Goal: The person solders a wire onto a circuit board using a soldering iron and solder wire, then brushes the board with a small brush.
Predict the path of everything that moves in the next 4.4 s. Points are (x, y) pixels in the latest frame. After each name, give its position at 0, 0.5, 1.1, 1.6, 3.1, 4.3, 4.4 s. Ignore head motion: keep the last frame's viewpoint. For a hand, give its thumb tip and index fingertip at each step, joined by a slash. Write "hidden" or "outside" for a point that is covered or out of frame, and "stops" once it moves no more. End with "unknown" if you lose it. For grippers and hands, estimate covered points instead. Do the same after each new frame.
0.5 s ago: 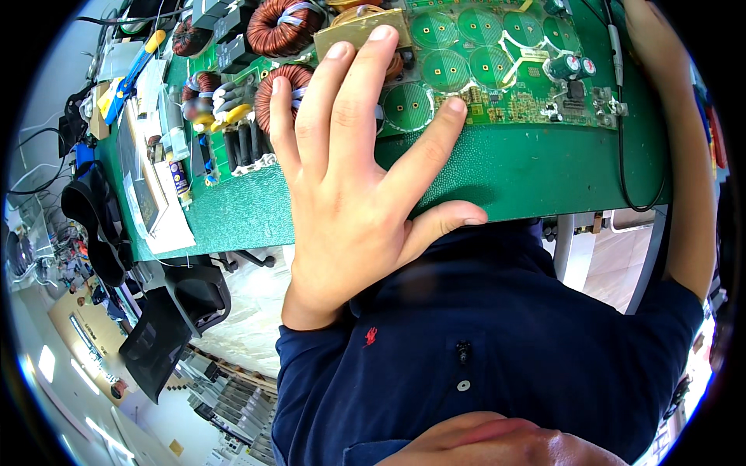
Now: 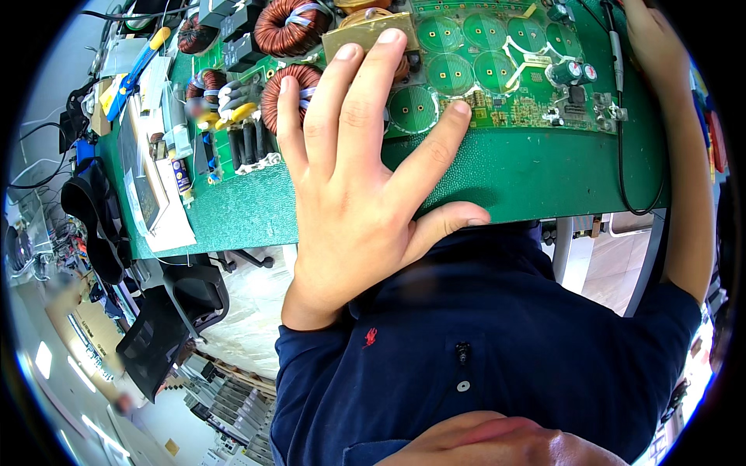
long silver solder wire: (163, 261) (163, 261) (138, 293) (144, 290) hidden (137, 284) (137, 284)
left hand: (489, 213)/(451, 111) (450, 190)/(383, 110) (200, 184)/(166, 188) (206, 190)/(195, 202) unknown

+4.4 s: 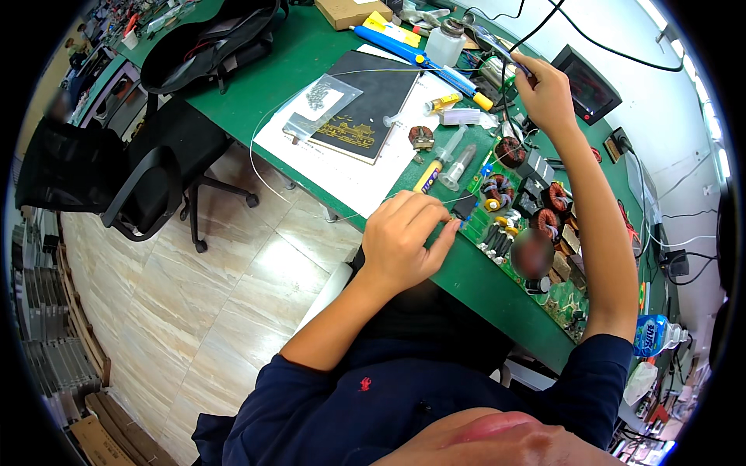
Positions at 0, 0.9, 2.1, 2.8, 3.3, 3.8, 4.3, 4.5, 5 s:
blue-handled toothbrush: (504, 50) (502, 44) (571, 319) stops
long silver solder wire: (252, 146) (250, 146) (347, 184) (344, 175) (337, 177) (333, 169) (329, 170) (329, 170) (337, 180)
right hand: (519, 70)/(514, 56) (517, 58)/(514, 49) (585, 336)/(589, 328) (579, 340)/(584, 333) stops

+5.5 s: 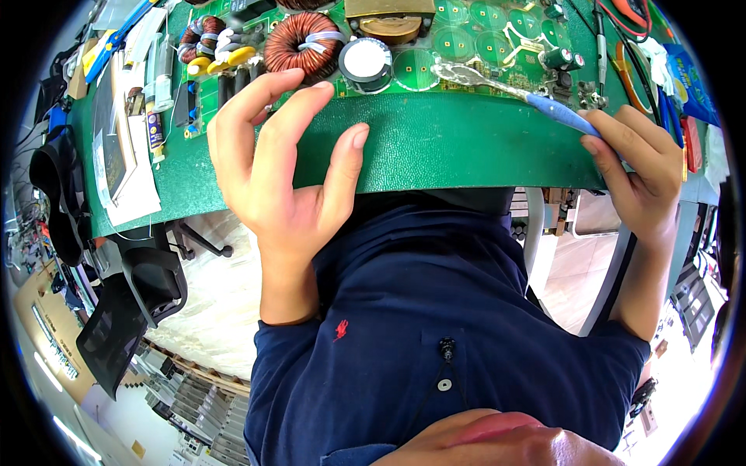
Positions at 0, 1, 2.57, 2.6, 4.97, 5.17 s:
blue-handled toothbrush: (537, 101) (561, 103) (559, 111) (555, 107) (564, 106) (564, 105)
left hand: (347, 121)/(321, 85) (346, 124)/(321, 88) (352, 128)/(329, 93) (351, 127)/(329, 92) (353, 131)/(332, 97) (352, 133)/(332, 99)
right hand: (595, 139)/(596, 118) (611, 140)/(608, 115) (609, 147)/(600, 117) (608, 144)/(600, 114) stops

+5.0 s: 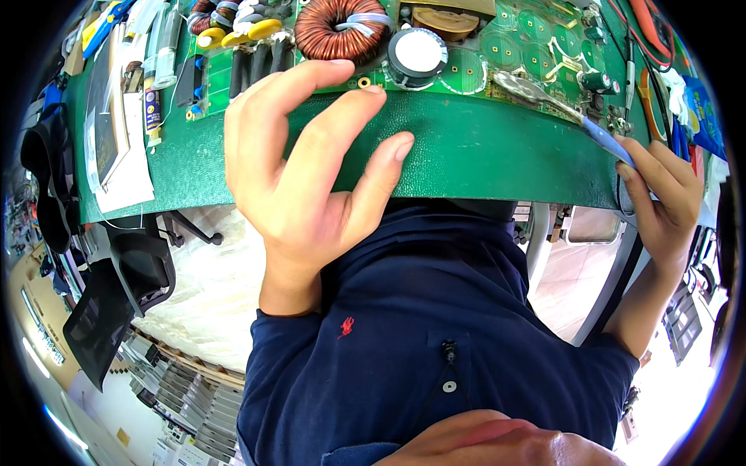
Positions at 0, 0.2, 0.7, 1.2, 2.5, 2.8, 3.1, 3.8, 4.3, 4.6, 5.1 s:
blue-handled toothbrush: (587, 125) (587, 124) (607, 120) (600, 126) (631, 106) (604, 141) (589, 139) (585, 133) (584, 134) (590, 137) (589, 138)
left hand: (383, 129)/(368, 90) (382, 131)/(367, 92) (379, 130)/(364, 92) (382, 133)/(363, 93) (383, 130)/(364, 90) (387, 142)/(357, 100) (395, 148)/(363, 101) (393, 140)/(364, 98) (391, 141)/(362, 99) stops
right hand: (627, 165)/(625, 136) (626, 163)/(623, 136) (641, 165)/(640, 136) (634, 169)/(634, 137) (652, 156)/(656, 129) (634, 181)/(636, 137) (626, 181)/(625, 134) (625, 178)/(623, 134) (620, 176)/(619, 132) (624, 178)/(626, 136) (623, 177)/(624, 135)

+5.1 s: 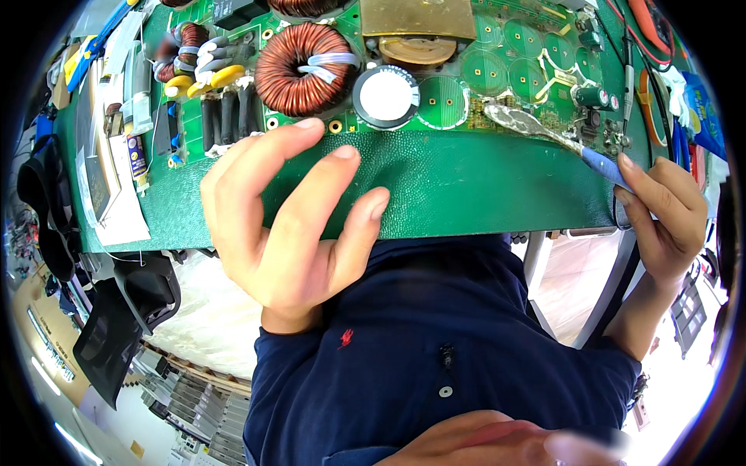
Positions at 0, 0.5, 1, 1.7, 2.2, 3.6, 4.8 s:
blue-handled toothbrush: (585, 154) (592, 158) (586, 144) (589, 149) (585, 149) (579, 144) (611, 147)
left hand: (368, 186)/(337, 149) (367, 183)/(335, 147) (365, 181)/(337, 146) (372, 183)/(341, 146) (375, 180)/(347, 148) (359, 174)/(345, 146) (361, 172)/(332, 160)
right hand: (620, 193)/(623, 153) (630, 199)/(631, 159) (626, 193)/(628, 153) (628, 196)/(628, 156) (624, 191)/(626, 151) (623, 187)/(624, 151) (638, 192)/(647, 153)

